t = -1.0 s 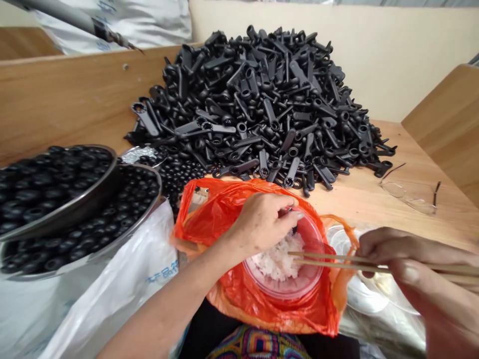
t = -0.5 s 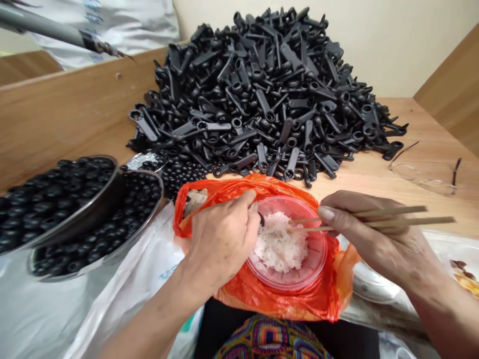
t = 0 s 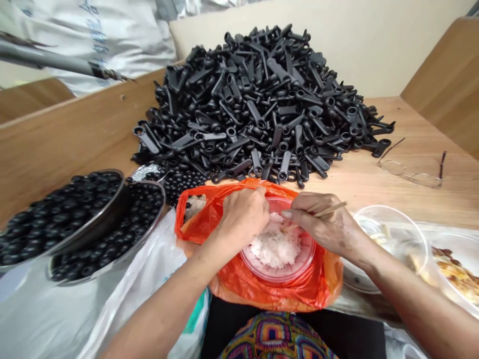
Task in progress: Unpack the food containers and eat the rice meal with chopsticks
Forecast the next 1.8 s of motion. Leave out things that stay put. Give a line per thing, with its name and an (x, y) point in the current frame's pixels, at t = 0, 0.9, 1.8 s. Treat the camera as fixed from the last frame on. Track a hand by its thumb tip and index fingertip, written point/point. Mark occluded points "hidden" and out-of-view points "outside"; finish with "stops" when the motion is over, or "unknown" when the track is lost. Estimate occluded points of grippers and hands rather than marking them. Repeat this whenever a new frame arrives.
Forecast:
pair of wooden chopsticks: (314, 216) (328, 216) (348, 220)
left hand: (259, 200)/(260, 205) (248, 197)/(252, 198) (252, 195)/(255, 198)
right hand: (287, 212)/(305, 226) (298, 207)/(298, 222) (314, 213)/(313, 226)

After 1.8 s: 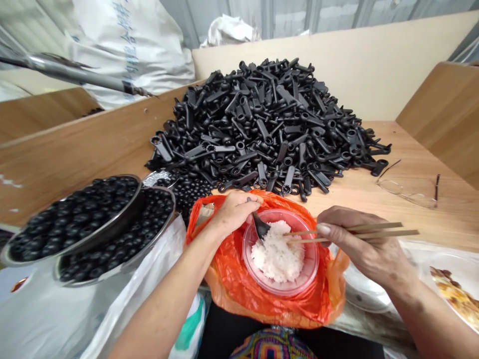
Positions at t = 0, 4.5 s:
pair of wooden chopsticks: (350, 233) (319, 232)
black plastic spoon: (260, 224) (265, 204)
left hand: (259, 206)/(261, 209) (252, 218)/(263, 209)
right hand: (319, 226)/(318, 238) (309, 230)/(304, 235)

